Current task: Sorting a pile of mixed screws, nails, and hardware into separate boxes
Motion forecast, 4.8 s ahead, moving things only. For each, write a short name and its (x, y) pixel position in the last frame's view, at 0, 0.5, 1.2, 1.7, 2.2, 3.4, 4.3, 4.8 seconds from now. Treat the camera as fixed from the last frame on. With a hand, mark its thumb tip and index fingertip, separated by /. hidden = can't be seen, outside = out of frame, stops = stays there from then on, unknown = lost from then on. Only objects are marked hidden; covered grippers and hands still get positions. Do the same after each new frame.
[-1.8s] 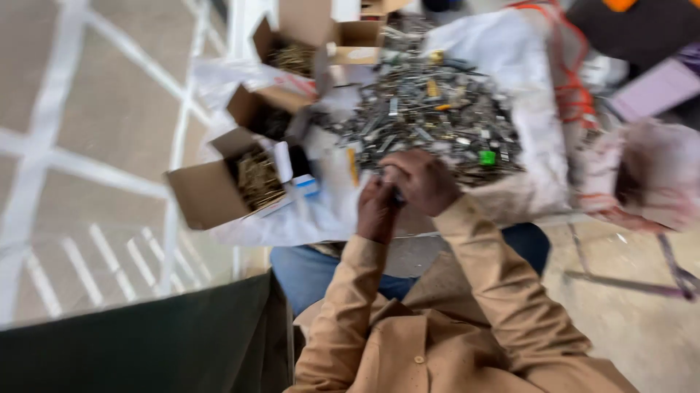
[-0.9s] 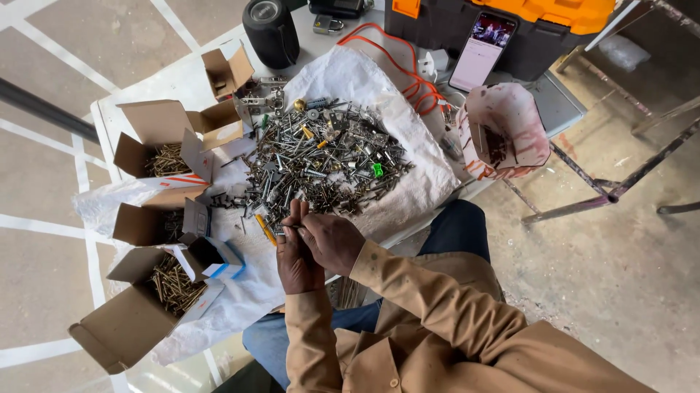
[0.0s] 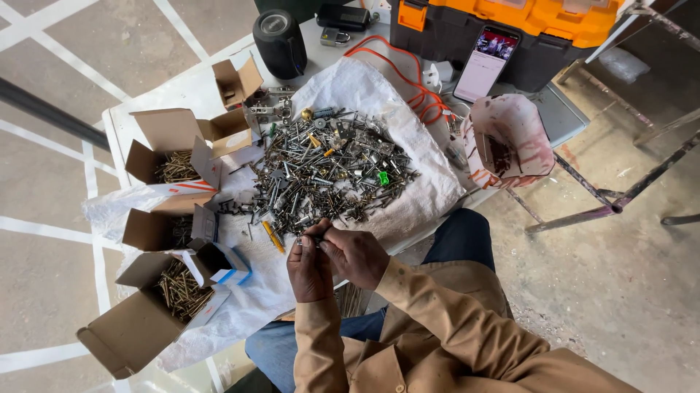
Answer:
small bunch of steel nails: (306, 241) (510, 157) hidden hidden hidden hidden hidden hidden
left hand: (305, 239)/(315, 226) (310, 238)/(314, 223) (315, 238)/(321, 226) (340, 255)/(338, 253) (334, 260)/(336, 260) (321, 266)/(323, 261) (235, 290)/(252, 282) (242, 275)/(257, 263)
right hand: (322, 240)/(321, 244) (518, 150)/(519, 157) (450, 163)/(451, 161) (308, 224)/(306, 219) (271, 229)/(273, 219) (264, 226)/(276, 227) (273, 248)/(278, 242) (265, 250)/(276, 243)

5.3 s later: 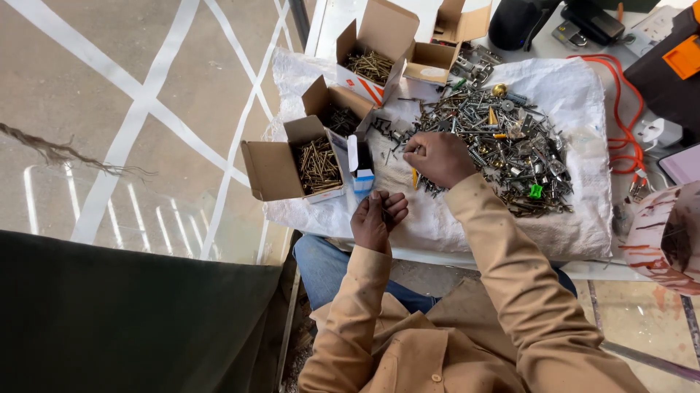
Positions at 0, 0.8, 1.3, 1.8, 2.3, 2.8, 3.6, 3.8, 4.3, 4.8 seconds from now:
handful of dark nails: (386, 215) (396, 205) (394, 197) (395, 202) (397, 203) stops
left hand: (374, 191)/(386, 195) (382, 188)/(395, 191) (383, 188)/(396, 184) (385, 189)/(397, 185) (385, 188)/(398, 185) (392, 184)/(397, 182) (380, 191)/(392, 189) (380, 190)/(392, 189) (390, 187)/(395, 187) (389, 189)/(394, 188)
right hand: (403, 159)/(403, 156) (405, 146)/(408, 151) (423, 146)/(421, 154) (451, 155)/(453, 159) (460, 154)/(451, 148) (418, 184)/(414, 178) (388, 157)/(393, 165) (391, 161)/(393, 168) (401, 184)/(404, 186) (416, 135)/(416, 143)

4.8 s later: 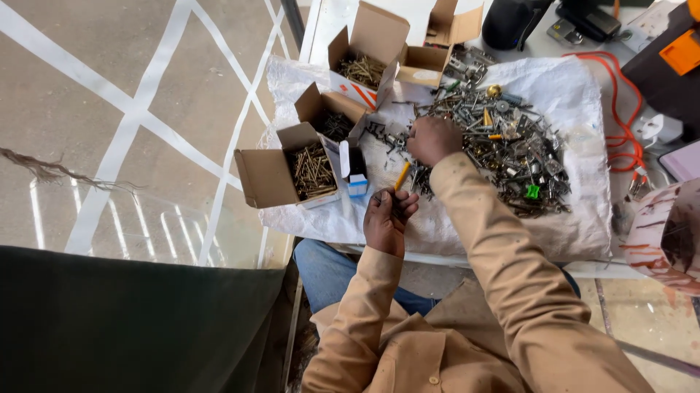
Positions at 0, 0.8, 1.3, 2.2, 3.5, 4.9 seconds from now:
handful of dark nails: (396, 209) (391, 213) (435, 217) (430, 228) (430, 227) (437, 229)
left hand: (386, 191)/(391, 190) (377, 195)/(390, 197) (416, 195)/(439, 202) (416, 193)/(431, 208) (414, 195)/(436, 206) (426, 204)/(439, 203)
right hand: (412, 135)/(413, 142) (491, 168)/(497, 150) (470, 211)/(479, 208) (472, 200)/(476, 208) (505, 176)/(513, 166) (515, 196)/(516, 190)

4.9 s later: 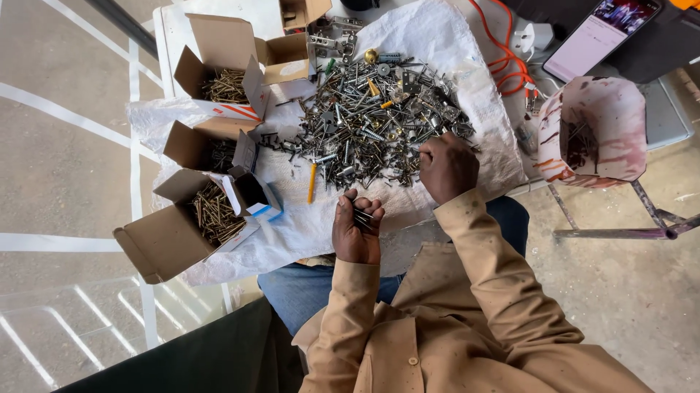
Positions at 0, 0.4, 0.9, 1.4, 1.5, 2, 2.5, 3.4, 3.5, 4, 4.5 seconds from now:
handful of dark nails: (363, 219) (363, 217) (361, 211) (359, 208) (358, 204) (344, 206) (396, 194) (578, 143) stops
green plastic clip: (437, 143) (437, 143) (437, 143) (437, 143) (437, 143) (437, 143) (437, 143) (424, 149) (422, 149) (415, 152) (428, 148)
left hand: (342, 200)/(354, 194) (342, 199)/(355, 193) (336, 198)/(357, 190) (335, 198)/(355, 192) (336, 198)/(357, 192) (328, 201)/(354, 191) (328, 203)/(356, 187) (464, 153)/(472, 137) (470, 150)/(476, 123) (411, 119)/(418, 100) (436, 128)/(444, 114)
right hand: (424, 158)/(422, 153) (418, 152)/(418, 149) (378, 201)/(369, 209) (361, 201)/(364, 197) (355, 214)/(362, 203) (350, 211)/(351, 206) (401, 193)/(400, 194) (480, 148)/(477, 141) (479, 154)/(479, 142) stops

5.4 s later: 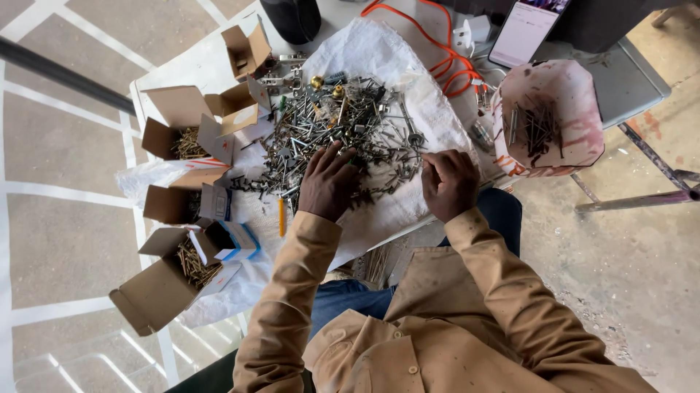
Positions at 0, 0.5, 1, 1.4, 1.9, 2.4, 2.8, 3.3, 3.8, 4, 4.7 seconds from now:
few thin steel nails: hidden hidden (355, 200) (336, 211) (329, 207) (329, 207) (331, 206) stops
green plastic clip: (350, 165) (332, 168) stops
left hand: (363, 176)/(358, 167) (304, 182)/(305, 177) (354, 205)/(352, 194) (326, 207)/(335, 202) (321, 210)/(324, 195) (321, 210)/(324, 196) (323, 209)/(328, 195) (325, 206)/(334, 198) (327, 206)/(329, 198) stops
right hand: (426, 161)/(422, 157) (420, 160)/(418, 151) (389, 172)/(386, 169) (373, 185)/(373, 181) (397, 144)/(399, 142) (387, 153)/(395, 152) (362, 171)/(362, 163) (358, 174)/(357, 171) (392, 154)/(396, 156) (388, 147)/(389, 143) (335, 211)/(331, 204)

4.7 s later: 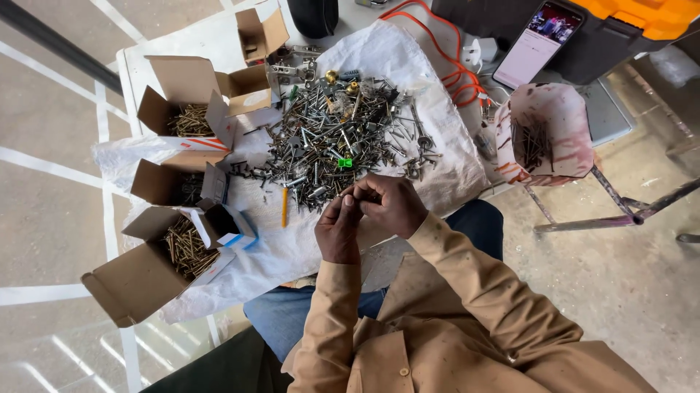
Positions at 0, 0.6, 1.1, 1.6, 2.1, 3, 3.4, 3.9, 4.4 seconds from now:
few thin steel nails: (353, 196) (351, 197) (350, 197) (351, 198) (349, 197) (345, 200) (368, 195) (541, 125) hidden
left hand: (349, 197)/(350, 192) (349, 197)/(351, 192) (347, 197)/(351, 192) (348, 198)/(351, 193) (347, 197)/(350, 195) (342, 202)/(346, 195) (351, 202)/(357, 200) (392, 212)/(394, 211) (370, 234)/(368, 229)
right hand: (356, 202)/(353, 195) (408, 138)/(412, 139) (397, 142)/(410, 146) (407, 148)/(404, 138) (391, 170)/(387, 146) (350, 208)/(347, 202) (378, 202)/(376, 205) (551, 132)/(556, 127) (397, 191)/(395, 187)

